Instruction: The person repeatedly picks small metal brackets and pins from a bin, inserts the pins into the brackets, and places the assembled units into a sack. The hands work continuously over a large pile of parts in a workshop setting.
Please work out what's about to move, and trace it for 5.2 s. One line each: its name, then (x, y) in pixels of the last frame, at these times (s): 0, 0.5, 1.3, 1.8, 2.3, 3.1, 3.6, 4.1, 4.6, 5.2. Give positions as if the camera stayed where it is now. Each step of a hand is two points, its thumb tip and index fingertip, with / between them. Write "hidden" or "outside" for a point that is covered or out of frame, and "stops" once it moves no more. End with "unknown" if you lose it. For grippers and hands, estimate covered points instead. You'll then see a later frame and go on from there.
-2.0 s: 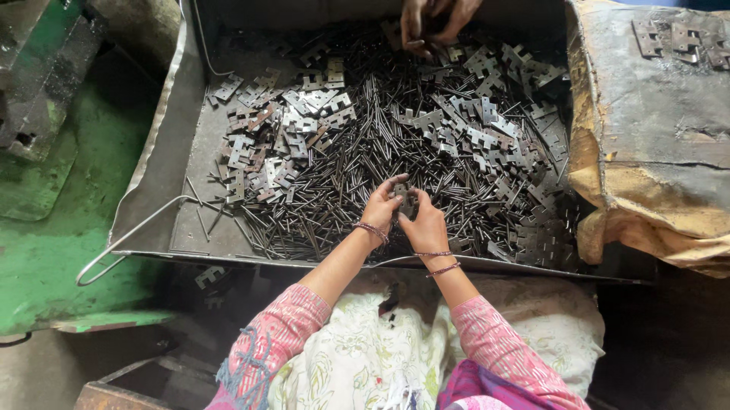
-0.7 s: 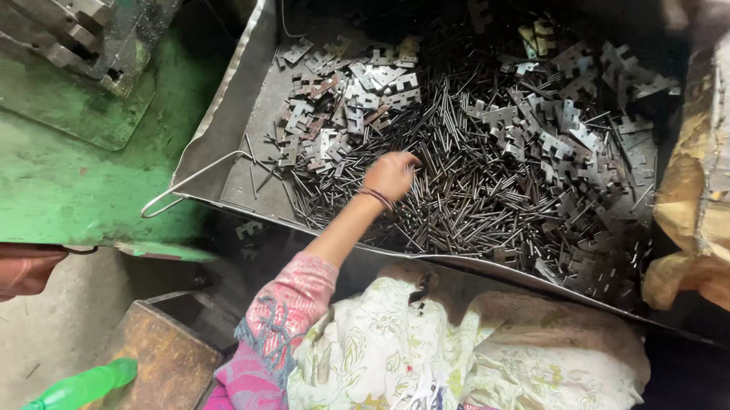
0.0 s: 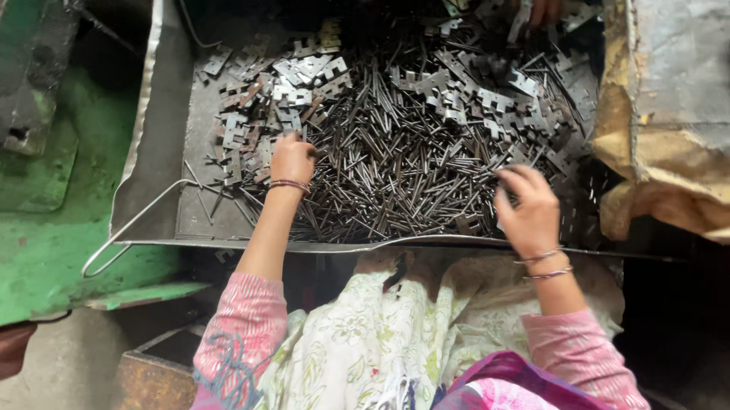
notched steel hinge leaf: hidden hidden (440, 174) (456, 196) (450, 202) (416, 186) (413, 185) (414, 186) (407, 175) (407, 173)
dark notched hinge leaf: hidden hidden hidden hidden hidden hidden (521, 130) (432, 181) (423, 183) (421, 176)
left hand: (312, 157)/(314, 151) (410, 189)/(418, 177) (432, 196)/(428, 186) (443, 209)/(432, 179) (454, 215)/(449, 191) (416, 187)/(415, 172) (411, 184)/(411, 170) (405, 175)/(411, 171) (412, 178)/(412, 169) (415, 178)/(418, 167)
right hand: (500, 188)/(501, 171) (490, 195)/(489, 179) (474, 203)/(475, 189) (483, 217)/(486, 205) (472, 224)/(477, 203) (521, 155)/(533, 144) (520, 152)/(520, 140) (445, 179)/(445, 170) (422, 182)/(427, 166) (414, 204)/(417, 174)

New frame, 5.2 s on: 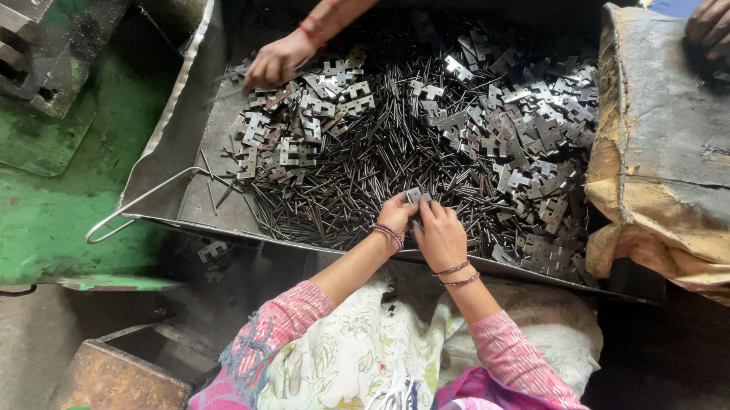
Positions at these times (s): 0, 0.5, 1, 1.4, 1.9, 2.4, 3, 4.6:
notched steel hinge leaf: (412, 197) (418, 197) (416, 196) (415, 200) (412, 202) (417, 205) (417, 202) (646, 170)
left hand: (417, 204)/(421, 194) (417, 204)/(423, 191) (415, 201)/(422, 192) (420, 202)/(421, 193) (416, 204)/(419, 192) (421, 207)/(425, 197) (415, 200)/(422, 198) (327, 155)/(328, 146)
right hand: (417, 225)/(423, 198) (421, 225)/(424, 199) (423, 226)/(423, 204) (437, 210)/(437, 201) (434, 212)/(435, 200) (429, 214)/(434, 200) (422, 220)/(434, 194) (629, 186)/(630, 168)

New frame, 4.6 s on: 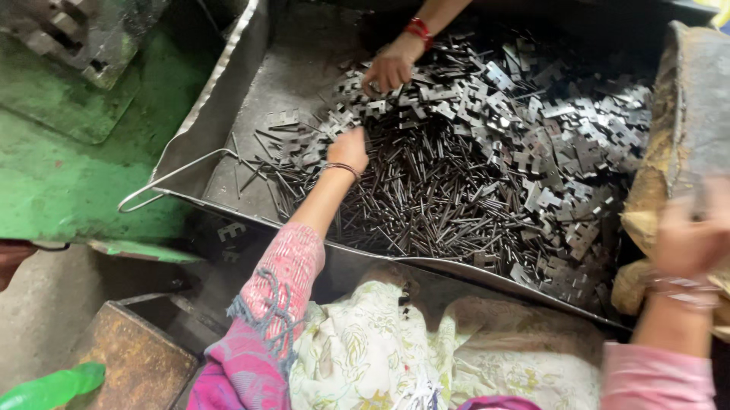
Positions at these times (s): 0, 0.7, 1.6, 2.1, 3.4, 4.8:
notched steel hinge bracket: hidden (424, 186) hidden hidden (427, 197) (429, 212)
dark notched hinge leaf: hidden hidden hidden hidden (531, 181) (437, 214)
left hand: (355, 148)/(357, 138) (408, 187)/(417, 178) (429, 202)/(454, 194) (431, 221)/(426, 218) (436, 207)/(433, 190) (428, 191)/(440, 196)
right hand: (676, 214)/(680, 196) (506, 240)/(509, 223) (507, 244)/(510, 228) (509, 244)/(512, 227) (517, 198)/(524, 197) (439, 205)/(433, 194)

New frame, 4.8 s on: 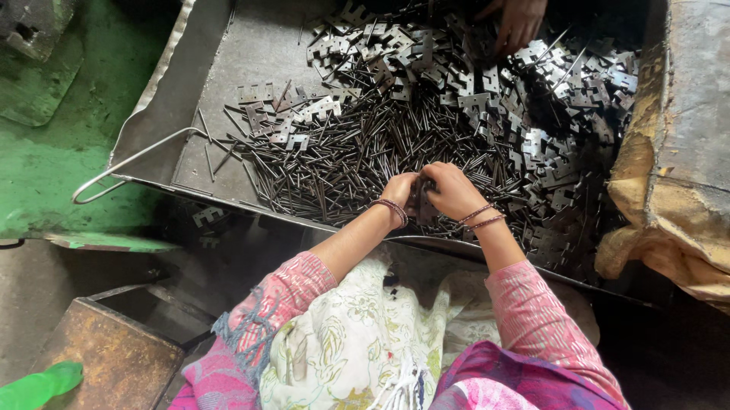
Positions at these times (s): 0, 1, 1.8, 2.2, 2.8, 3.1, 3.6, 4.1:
notched steel hinge bracket: (420, 197) (526, 174) outside outside stops
notched steel hinge leaf: hidden hidden hidden hidden hidden hidden (525, 159) (477, 174)
left hand: (417, 175)/(429, 180) (381, 158)/(388, 144) (350, 128)/(345, 121) (428, 176)/(425, 176) (438, 169)/(434, 169) (436, 175)/(438, 175) (437, 187)/(432, 178) (442, 190)/(434, 179)
right hand: (430, 189)/(423, 178) (525, 189)/(529, 165) outside/(726, 150) (505, 228)/(507, 204) (500, 228)/(502, 210) (523, 188)/(525, 183) (522, 167)/(530, 168) (482, 191)/(480, 185)

